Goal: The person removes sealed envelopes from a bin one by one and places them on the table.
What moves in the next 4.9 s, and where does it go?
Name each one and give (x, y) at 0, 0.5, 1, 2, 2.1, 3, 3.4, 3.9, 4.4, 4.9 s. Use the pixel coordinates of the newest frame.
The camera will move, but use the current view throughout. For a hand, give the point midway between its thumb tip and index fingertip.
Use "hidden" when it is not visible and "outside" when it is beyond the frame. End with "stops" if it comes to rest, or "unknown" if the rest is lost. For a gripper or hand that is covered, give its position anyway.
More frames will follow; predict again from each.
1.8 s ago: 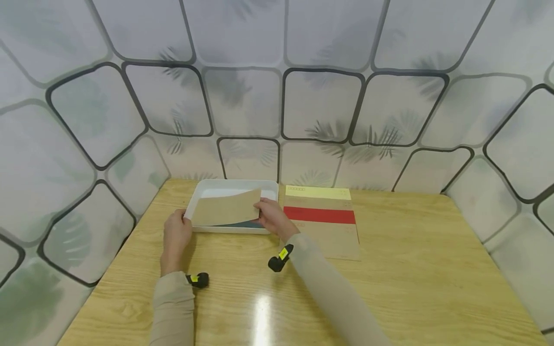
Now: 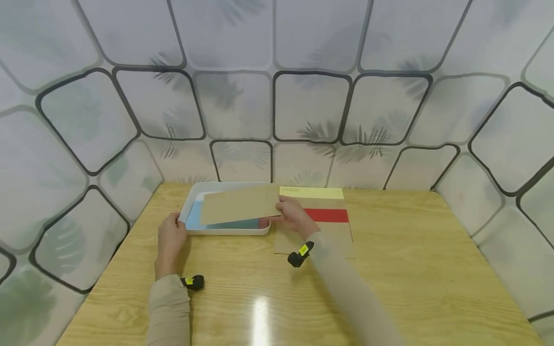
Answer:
brown kraft envelope: (241, 205) (263, 200) (284, 196) (337, 192) (343, 192) (388, 202) (389, 201) (387, 203) stops
right hand: (273, 200) (294, 196) (314, 195) (367, 195) (374, 196) (418, 207) (419, 205) (422, 202) stops

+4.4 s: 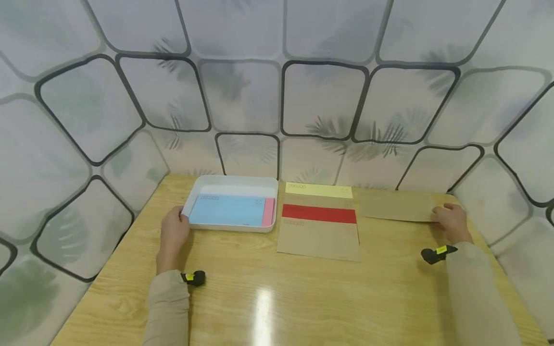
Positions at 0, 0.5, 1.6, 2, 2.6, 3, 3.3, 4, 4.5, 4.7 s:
right hand: (440, 206) (440, 205) (437, 206) (407, 188) (368, 191) (361, 193) (355, 202) (368, 208) (366, 209) (362, 210)

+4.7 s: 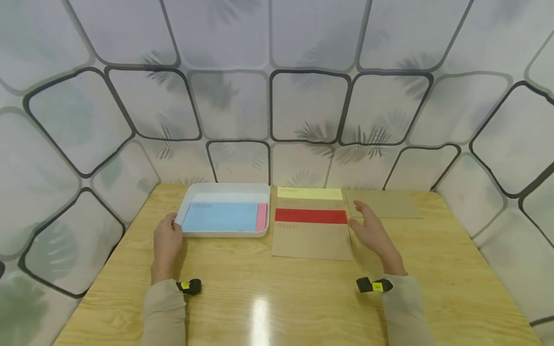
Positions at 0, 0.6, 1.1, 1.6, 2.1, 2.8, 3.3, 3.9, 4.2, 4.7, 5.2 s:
right hand: (352, 209) (330, 210) (302, 210) (265, 211) (236, 213) (238, 218) (242, 214) (246, 208) (249, 203) (247, 208) (244, 205)

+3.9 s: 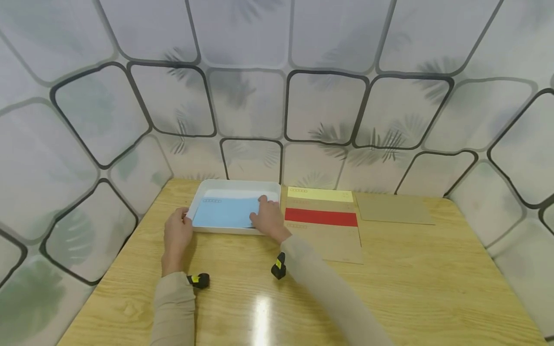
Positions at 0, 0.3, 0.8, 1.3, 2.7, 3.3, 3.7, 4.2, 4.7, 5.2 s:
light blue envelope: (229, 212) (229, 211) (229, 210) (229, 211) (264, 206) (283, 205) (294, 206) (303, 208) (317, 202) (339, 202)
right hand: (257, 207) (260, 201) (258, 206) (255, 203) (293, 201) (313, 204) (325, 207) (335, 209) (354, 207) (374, 206)

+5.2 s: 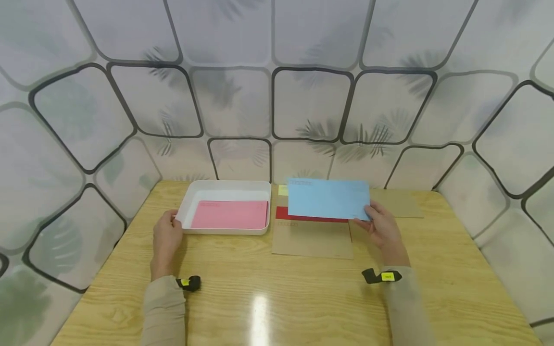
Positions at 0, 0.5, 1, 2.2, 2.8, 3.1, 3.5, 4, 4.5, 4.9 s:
light blue envelope: (328, 199) (377, 192) hidden (395, 223) (391, 222) stops
right hand: (363, 202) (410, 205) unknown

